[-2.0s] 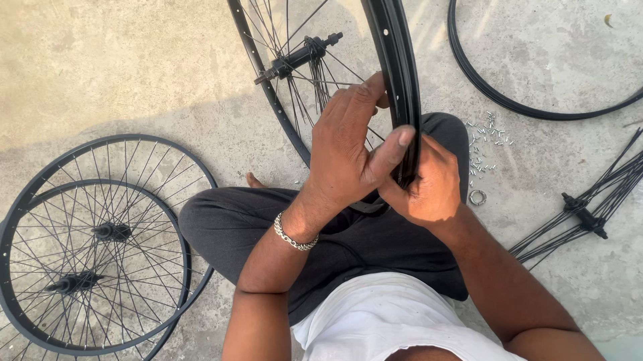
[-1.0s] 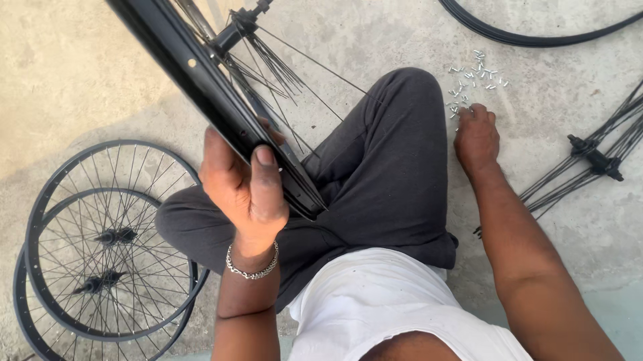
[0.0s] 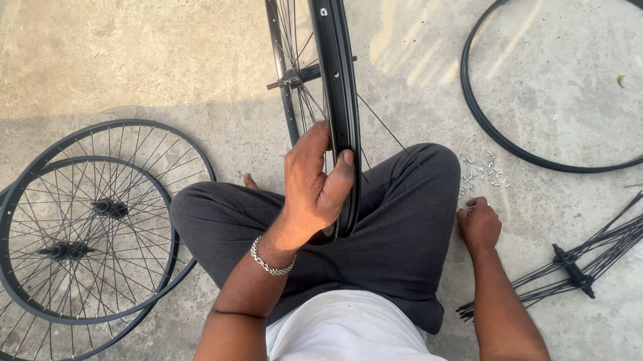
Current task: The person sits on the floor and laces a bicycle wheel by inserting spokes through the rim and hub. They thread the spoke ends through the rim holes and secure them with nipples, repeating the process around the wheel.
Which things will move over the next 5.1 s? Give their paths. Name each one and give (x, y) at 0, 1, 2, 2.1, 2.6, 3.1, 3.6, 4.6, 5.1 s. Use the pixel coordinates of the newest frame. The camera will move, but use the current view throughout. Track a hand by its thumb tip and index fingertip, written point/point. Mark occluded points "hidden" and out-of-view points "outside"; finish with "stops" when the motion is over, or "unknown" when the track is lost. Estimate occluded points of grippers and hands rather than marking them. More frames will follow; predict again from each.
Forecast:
partly laced black bicycle wheel: (311, 85) (293, 91) (285, 100) (283, 102) (278, 102) (277, 97) (275, 97) (267, 97) (268, 92)
small silver spoke nipple: hidden (479, 202) (379, 161) (358, 151) hidden hidden hidden hidden hidden
left hand: (344, 158)/(346, 144) (352, 162)/(349, 132) (350, 170)/(346, 143) (348, 171)/(343, 142) (347, 171)/(340, 139) (349, 173)/(342, 140) (347, 176)/(343, 143) (328, 150)/(346, 148) (343, 156)/(348, 156)
right hand: (465, 211)/(472, 205) (478, 201)/(478, 192) (376, 167)/(383, 159) (361, 157)/(366, 146) (348, 150)/(348, 137) (349, 154)/(343, 144) (348, 157)/(342, 140) (346, 165)/(345, 153) (355, 161)/(355, 146)

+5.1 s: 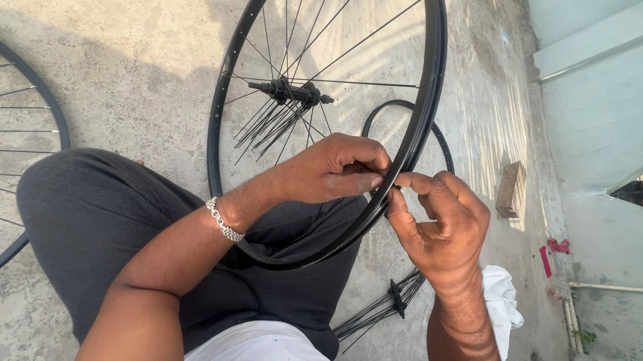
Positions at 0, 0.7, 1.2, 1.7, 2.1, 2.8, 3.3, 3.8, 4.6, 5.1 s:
partly laced black bicycle wheel: (320, 100) (319, 104) (316, 103) (318, 105) (318, 105) (317, 105) (319, 104) (320, 103) (321, 112) (322, 124)
left hand: (381, 184)/(380, 186) (379, 187)/(381, 185) (382, 190)/(379, 187) (386, 186)/(381, 183) (387, 187)/(393, 181) (387, 191)/(382, 184) (393, 193)/(387, 181) (398, 183)/(395, 178) (389, 180)/(383, 176) (380, 185)/(376, 179)
right hand: (388, 191)/(401, 180) (387, 195)/(399, 180) (393, 196)/(406, 186) (393, 194)/(409, 182) (395, 194)/(413, 178) (393, 195)/(408, 184) (399, 191)/(412, 182) (401, 190)/(418, 183) (316, 321)/(304, 323) (315, 327)/(302, 331)

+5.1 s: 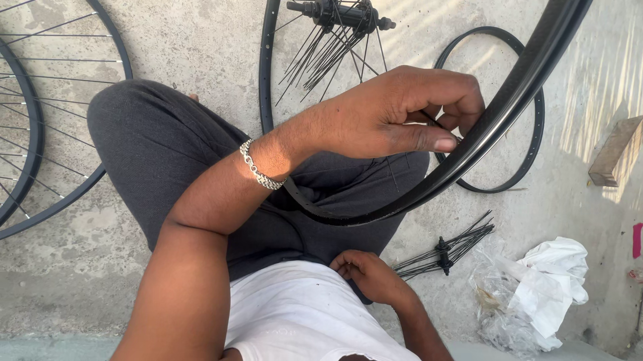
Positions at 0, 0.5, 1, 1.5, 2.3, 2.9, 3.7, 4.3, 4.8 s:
partly laced black bicycle wheel: (392, 48) (388, 40) (387, 44) (393, 55) (384, 58) (384, 62) (372, 61) (375, 64) (376, 70)
small silver spoke nipple: hidden hidden hidden hidden hidden (419, 122) (389, 116) (384, 117) (379, 118)
left hand: (459, 146)/(452, 135) (462, 152)/(465, 138) (471, 151)/(474, 145) (443, 157)/(459, 134) (403, 155)/(409, 128) (375, 164)/(376, 177) (362, 164)/(366, 174) (361, 168)/(361, 177) (359, 172)/(367, 176)
right hand: (345, 268)/(332, 269) (343, 273)/(335, 272) (344, 260)/(350, 262) (350, 255)/(341, 250) (383, 198)/(381, 191) (386, 215)/(385, 198) (333, 242)/(319, 236) (315, 258)/(308, 258) (319, 249)/(315, 248)

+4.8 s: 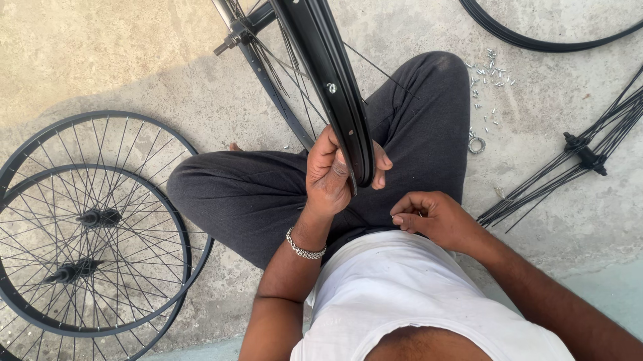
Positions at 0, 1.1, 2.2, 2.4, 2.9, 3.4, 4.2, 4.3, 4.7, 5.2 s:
partly laced black bicycle wheel: (291, 50) (292, 55) (280, 48) (276, 44) (277, 52) (260, 53) (233, 73) (240, 70) (236, 80) (261, 67)
small silver spoke nipple: (332, 88) (322, 87) (365, 44) (375, 34) (374, 38) (367, 44) (344, 64) (356, 56) (358, 83) (385, 63)
small silver spoke nipple: hidden (364, 170) (375, 145) (377, 138) (379, 144) (368, 159) (396, 141) (399, 142) (403, 144) (408, 148)
left hand: (340, 153)/(359, 149) (345, 156)/(361, 145) (357, 143)/(375, 146) (354, 141)/(380, 134) (354, 141)/(383, 141) (361, 145)/(379, 150) (313, 181)/(286, 157) (332, 179)/(304, 137) (353, 194)/(352, 178) (365, 189)/(369, 182)
right hand: (394, 219)/(393, 219) (372, 183)/(380, 167) (374, 153)/(365, 96) (377, 148)/(372, 112) (376, 154)/(366, 108) (354, 172)/(336, 93) (393, 162)/(378, 98) (397, 165)/(383, 101) (382, 188)/(422, 125) (405, 165)/(433, 160)

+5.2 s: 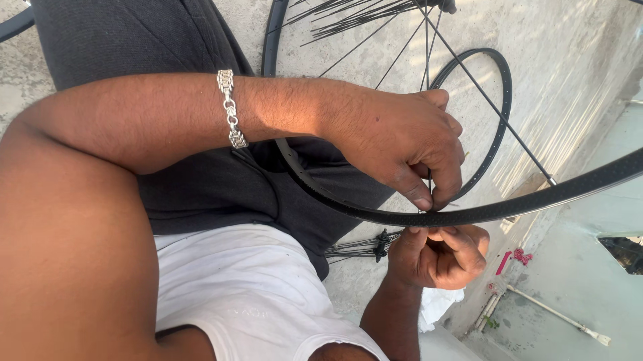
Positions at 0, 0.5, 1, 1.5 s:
partly laced black bicycle wheel: (442, 45) (430, 51) (428, 52) (432, 48)
left hand: (422, 218)/(418, 213) (410, 208)/(412, 213) (415, 206)/(408, 204) (410, 223)/(411, 210)
right hand: (420, 217)/(445, 232) (422, 214)/(432, 229) stops

